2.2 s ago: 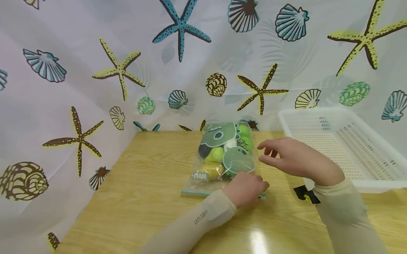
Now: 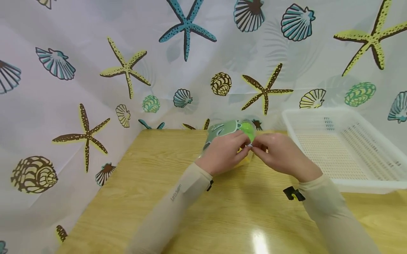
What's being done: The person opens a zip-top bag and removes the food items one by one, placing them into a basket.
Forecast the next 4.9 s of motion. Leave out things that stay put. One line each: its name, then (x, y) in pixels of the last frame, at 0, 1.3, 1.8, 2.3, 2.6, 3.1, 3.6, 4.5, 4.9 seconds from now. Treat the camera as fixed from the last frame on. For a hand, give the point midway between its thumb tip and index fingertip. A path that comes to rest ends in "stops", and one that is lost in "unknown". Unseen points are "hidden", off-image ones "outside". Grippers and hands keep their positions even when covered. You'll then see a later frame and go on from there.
clear zip-top bag: (228, 137) (233, 140) (237, 130) (239, 123) (240, 126) (242, 132) (241, 129) (242, 133) (242, 134)
white radish with green leaves: hidden hidden (235, 129) (242, 118) (242, 117) (246, 131) stops
small orange pumpkin: hidden (248, 137) (252, 128) (255, 124) (255, 126) (259, 133) (258, 133) (261, 138) (262, 140)
yellow potato: hidden (215, 150) (216, 133) (214, 119) (216, 117) (221, 132) (223, 125) (229, 127) (228, 126)
left hand: (248, 147) (206, 141) (192, 128) (196, 97) (201, 96) (215, 122) (213, 119) (231, 135) (231, 132)
right hand: (251, 148) (268, 119) (278, 106) (285, 90) (286, 92) (285, 99) (284, 99) (276, 105) (246, 115)

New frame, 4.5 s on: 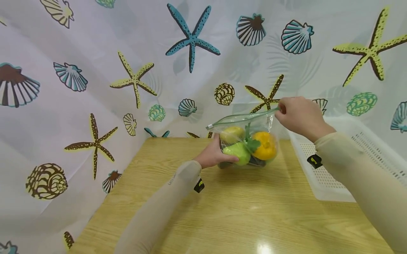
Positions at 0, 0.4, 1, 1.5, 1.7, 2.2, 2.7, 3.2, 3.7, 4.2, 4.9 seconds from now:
clear zip-top bag: (245, 141) (245, 142) (243, 140) (245, 144) (244, 146) (242, 148) stops
white radish with green leaves: (251, 140) (250, 138) (246, 126) (245, 124) (243, 129) (243, 131) (248, 129) (247, 127) (247, 127) (246, 130) (246, 131)
small orange pumpkin: (264, 145) (265, 148) (263, 139) (261, 142) (258, 146) (254, 155) stops
yellow potato: (232, 135) (232, 134) (228, 127) (230, 130) (227, 132) (225, 136) (229, 133) stops
green pear: (237, 152) (238, 152) (235, 146) (232, 149) (231, 151) (229, 154) (231, 150) stops
left hand: (234, 142) (234, 139) (223, 130) (234, 151) (234, 155) (234, 153) (236, 154) (237, 154) (238, 154) (238, 156) (238, 158)
right hand: (278, 114) (249, 124) (250, 111) (249, 112) (245, 119) (242, 127) (252, 133) stops

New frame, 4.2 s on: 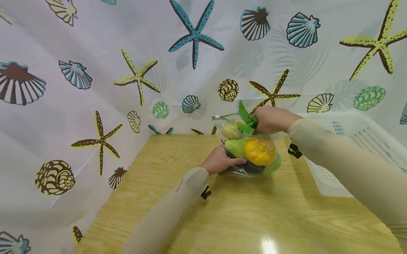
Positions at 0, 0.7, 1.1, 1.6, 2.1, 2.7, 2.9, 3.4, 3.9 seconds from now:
white radish with green leaves: (250, 126) (250, 127) (250, 127) (250, 128) (251, 125) (283, 88) (308, 88) (337, 135) (339, 170)
right hand: (254, 132) (257, 131) (259, 128) (256, 130) (257, 122) (298, 83) (323, 88) (334, 135) (332, 145)

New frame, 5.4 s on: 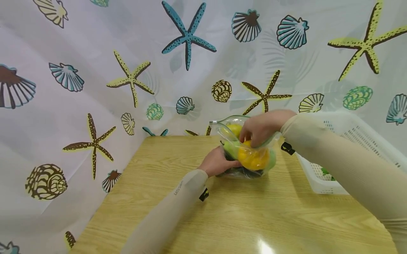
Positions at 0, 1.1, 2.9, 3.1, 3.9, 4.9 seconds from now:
small orange pumpkin: (253, 155) (244, 129) (315, 149) stops
right hand: (246, 143) (244, 122) unknown

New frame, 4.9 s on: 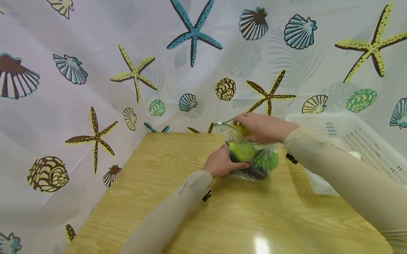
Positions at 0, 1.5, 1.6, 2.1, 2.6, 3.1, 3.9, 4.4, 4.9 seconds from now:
yellow potato: (240, 131) (314, 116) (317, 126) (316, 160) (319, 167) stops
green pear: (242, 150) (242, 150) (242, 150) (242, 150) (242, 150) (242, 150) (244, 150) (242, 150) (249, 139)
right hand: (239, 131) (307, 118) (309, 127) (309, 151) (302, 136) (263, 128) (246, 145) (246, 150) (249, 140)

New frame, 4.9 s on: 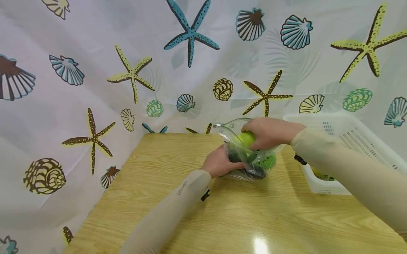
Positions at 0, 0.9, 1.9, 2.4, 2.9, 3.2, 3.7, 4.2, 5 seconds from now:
green pear: (246, 139) (304, 112) (308, 141) (303, 137) (304, 136) (304, 136) (304, 136) hidden hidden
left hand: (240, 152) (239, 152) (239, 152) (239, 152) (240, 151) (239, 151) (237, 152) (232, 157) (232, 153)
right hand: (247, 140) (299, 112) (305, 138) (305, 138) (287, 131) (259, 144) (260, 145) (261, 128) (254, 130)

